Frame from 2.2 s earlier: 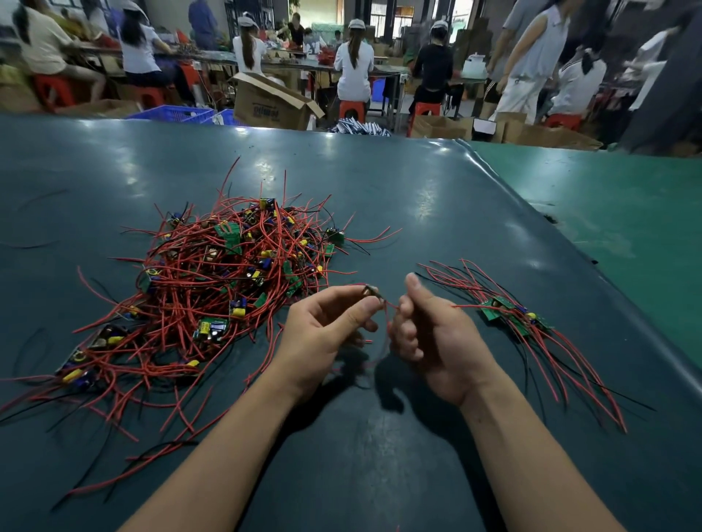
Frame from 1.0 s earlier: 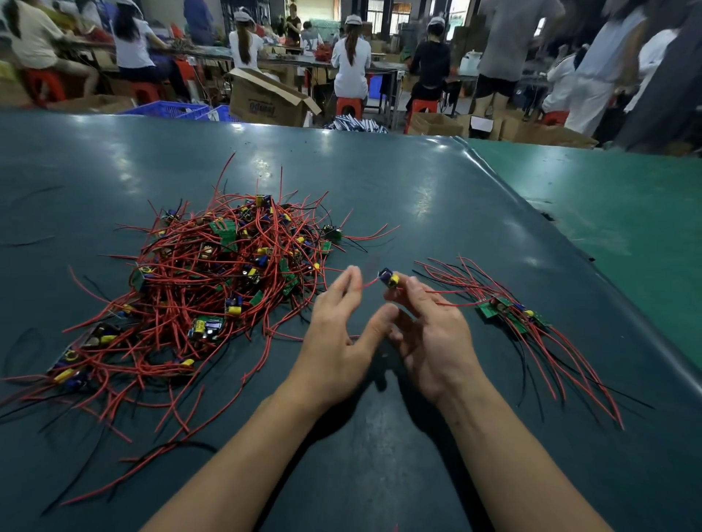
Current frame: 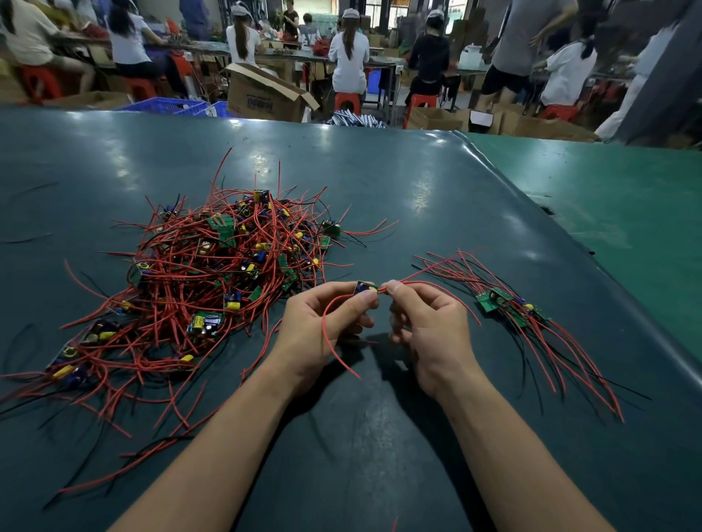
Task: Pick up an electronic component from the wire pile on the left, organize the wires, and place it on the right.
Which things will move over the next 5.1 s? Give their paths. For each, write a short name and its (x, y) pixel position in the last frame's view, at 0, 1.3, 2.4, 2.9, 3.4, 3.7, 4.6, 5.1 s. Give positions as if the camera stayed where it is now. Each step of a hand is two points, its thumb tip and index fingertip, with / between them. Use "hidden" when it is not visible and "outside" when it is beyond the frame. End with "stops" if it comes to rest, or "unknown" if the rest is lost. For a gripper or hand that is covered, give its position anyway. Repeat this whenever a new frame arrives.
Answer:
small circuit board with red wires: (366, 289) (368, 305) (359, 206) stops
green circuit board with red and black wires: hidden hidden hidden hidden hidden (351, 258) (366, 285) (368, 287)
left hand: (377, 299)/(375, 291) (341, 269)/(364, 293) unknown
right hand: (386, 282)/(385, 292) (372, 294)/(364, 305) (215, 280)/(216, 281) (183, 329)/(190, 308) (219, 197)/(220, 209) (354, 244)/(352, 241) (381, 279)/(376, 283) (382, 277)/(377, 281)

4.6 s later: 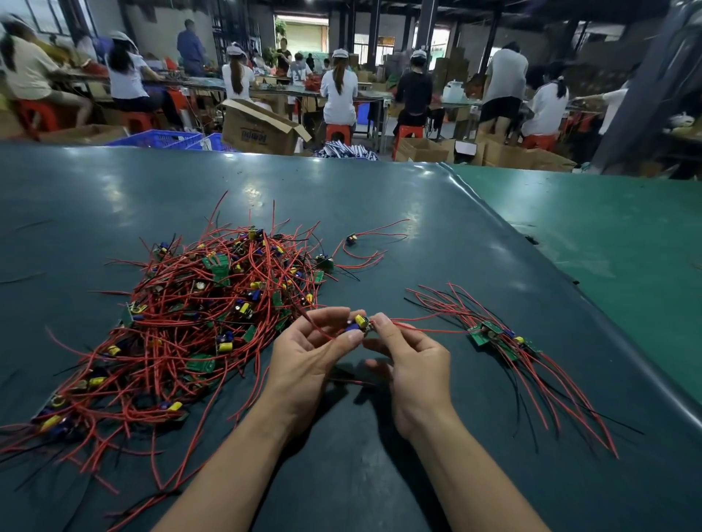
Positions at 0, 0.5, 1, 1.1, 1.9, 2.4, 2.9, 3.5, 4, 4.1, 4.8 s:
green circuit board with red and black wires: (359, 324) (361, 326) (360, 328) (363, 329) (354, 330) (342, 317) (355, 321) (359, 319) (373, 338) (373, 339) (367, 334)
left hand: (358, 337)/(349, 314) (363, 344)/(350, 322) (362, 346)/(354, 327) (364, 346)/(354, 327) (355, 345)/(341, 326) (343, 327)/(336, 308) (356, 334)/(348, 287) (354, 328)/(354, 300) (372, 346)/(367, 323) (371, 345)/(366, 325) (362, 340)/(359, 324)
right hand: (373, 317)/(368, 322) (375, 316)/(370, 320) (372, 318)/(366, 313) (381, 309)/(375, 310) (452, 302)/(436, 307) (422, 310)/(420, 293) (368, 319)/(361, 315) (398, 308)/(387, 303) (400, 305)/(404, 322) (397, 306)/(402, 321) (384, 313)/(381, 319)

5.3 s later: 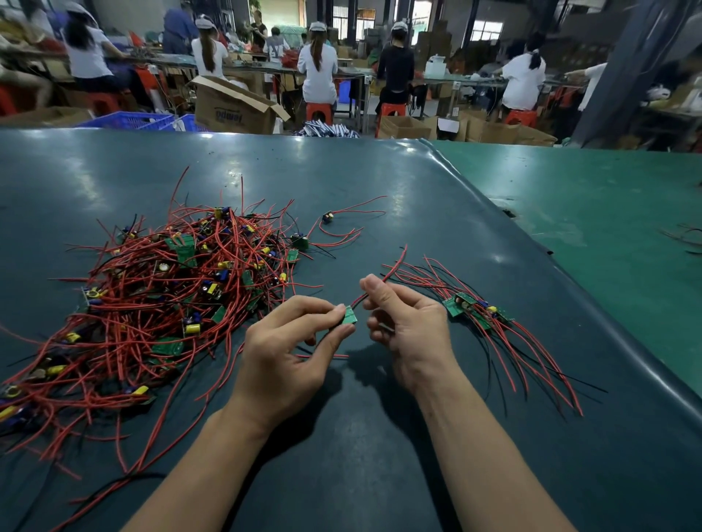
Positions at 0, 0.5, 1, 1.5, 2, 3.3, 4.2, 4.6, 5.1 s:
green circuit board with red and black wires: (348, 316) (354, 324) (343, 318) (353, 322) (340, 308) (336, 305) (510, 314) stops
left hand: (346, 324)/(344, 312) (351, 331)/(351, 321) (341, 324)/(339, 318) (347, 330)/(345, 318) (333, 317)/(332, 305) (336, 317)/(329, 294) (248, 303)/(220, 279) (231, 310)/(206, 289) (204, 346)/(192, 296)
right hand: (359, 281)/(359, 291) (404, 277)/(412, 262) (420, 274)/(418, 269) (442, 272)/(445, 284) (349, 291)/(338, 293) (429, 257)/(400, 272) (460, 270)/(436, 288) (437, 269)/(404, 292) (443, 268)/(398, 294)

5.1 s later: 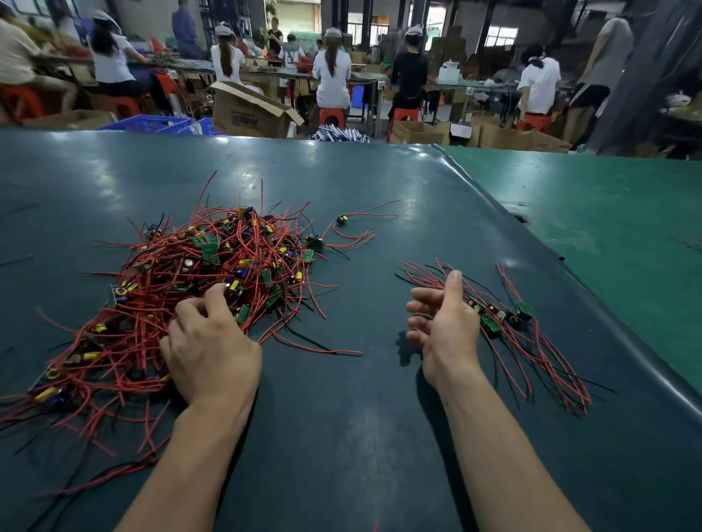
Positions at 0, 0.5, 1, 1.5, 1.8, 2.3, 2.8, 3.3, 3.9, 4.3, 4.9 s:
green circuit board with red and black wires: hidden (328, 295) (354, 305) (345, 301) (357, 314) (351, 317) (354, 317) (356, 316) (359, 323) stops
left hand: (226, 339)/(215, 291) (320, 298)/(318, 268) (355, 307)/(344, 324) (318, 288)/(327, 301) (352, 307)/(345, 309) (350, 308)/(355, 314) (350, 307)/(349, 327) (355, 308)/(349, 329) (361, 313)/(350, 336) (365, 317)/(356, 335) (362, 314)/(357, 334)
right hand: (456, 270)/(411, 294) (365, 285)/(345, 309) (362, 299)/(358, 297) (369, 289)/(369, 294) (374, 292)/(366, 289) (364, 301)/(363, 298) (357, 308)/(353, 301) (362, 291)/(359, 298) (379, 295)/(371, 288) (390, 295)/(382, 291) (414, 283)/(409, 280)

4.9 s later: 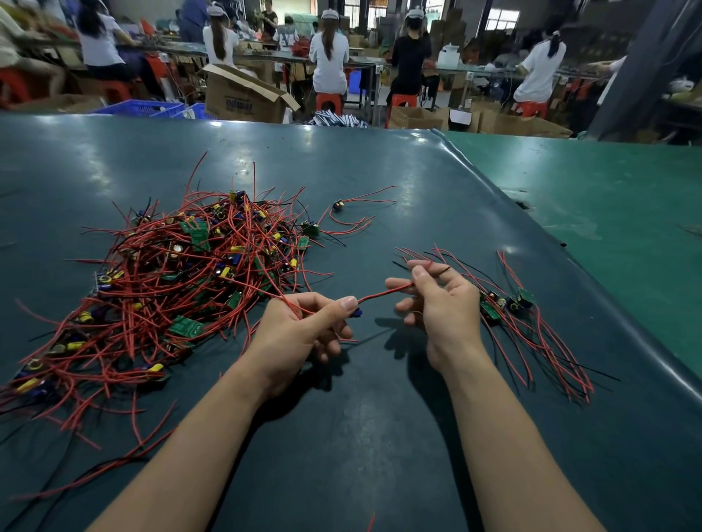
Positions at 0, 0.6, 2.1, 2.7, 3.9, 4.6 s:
green circuit board with red and black wires: (354, 312) (342, 295) (368, 323) (360, 314) (356, 311) (328, 290)
left hand: (358, 301)/(352, 322) (340, 288)/(337, 304) (369, 317)/(363, 330) (359, 308)/(354, 322) (354, 300)/(348, 316) (329, 283)/(319, 298)
right hand: (413, 270)/(407, 267) (386, 273)/(377, 277) (425, 282)/(419, 264) (437, 260)/(438, 278) (388, 280)/(380, 283) (327, 321)/(324, 271)

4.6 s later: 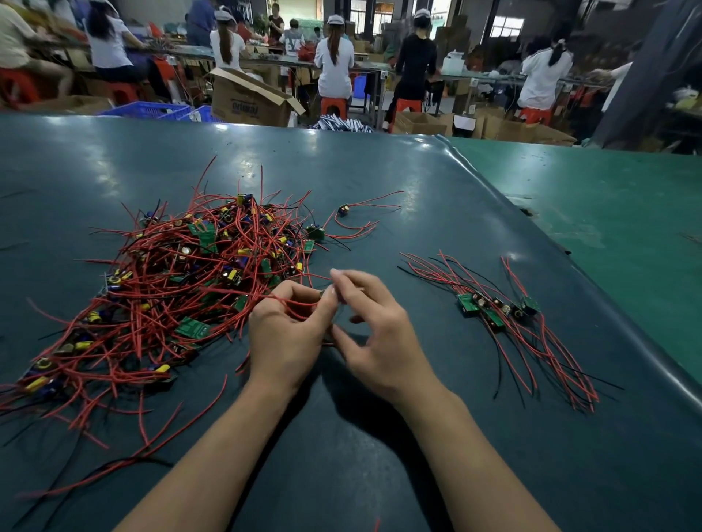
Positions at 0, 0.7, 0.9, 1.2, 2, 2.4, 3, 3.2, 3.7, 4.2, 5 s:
green circuit board with red and black wires: (333, 294) (416, 269) (349, 310) (357, 325) (365, 345) (363, 350) (363, 351) (360, 329) (365, 342) (361, 309) (522, 317)
left hand: (334, 287)/(325, 302) (241, 262)/(275, 264) (348, 284)/(361, 310) (365, 307)/(363, 330) (375, 327)/(373, 352) (381, 334)/(372, 358) (378, 335)/(371, 357) (368, 314)/(363, 334) (378, 324)/(372, 345) (352, 303)/(376, 300) (292, 284)/(289, 295)
right hand: (332, 324)/(330, 274) (423, 257)/(405, 263) (349, 291)/(344, 303) (364, 281)/(353, 294) (387, 277)/(392, 274) (401, 267)/(411, 273) (414, 267)/(420, 272) (374, 279)/(360, 303) (442, 267)/(429, 276) (347, 313)/(356, 344) (452, 266)/(435, 281)

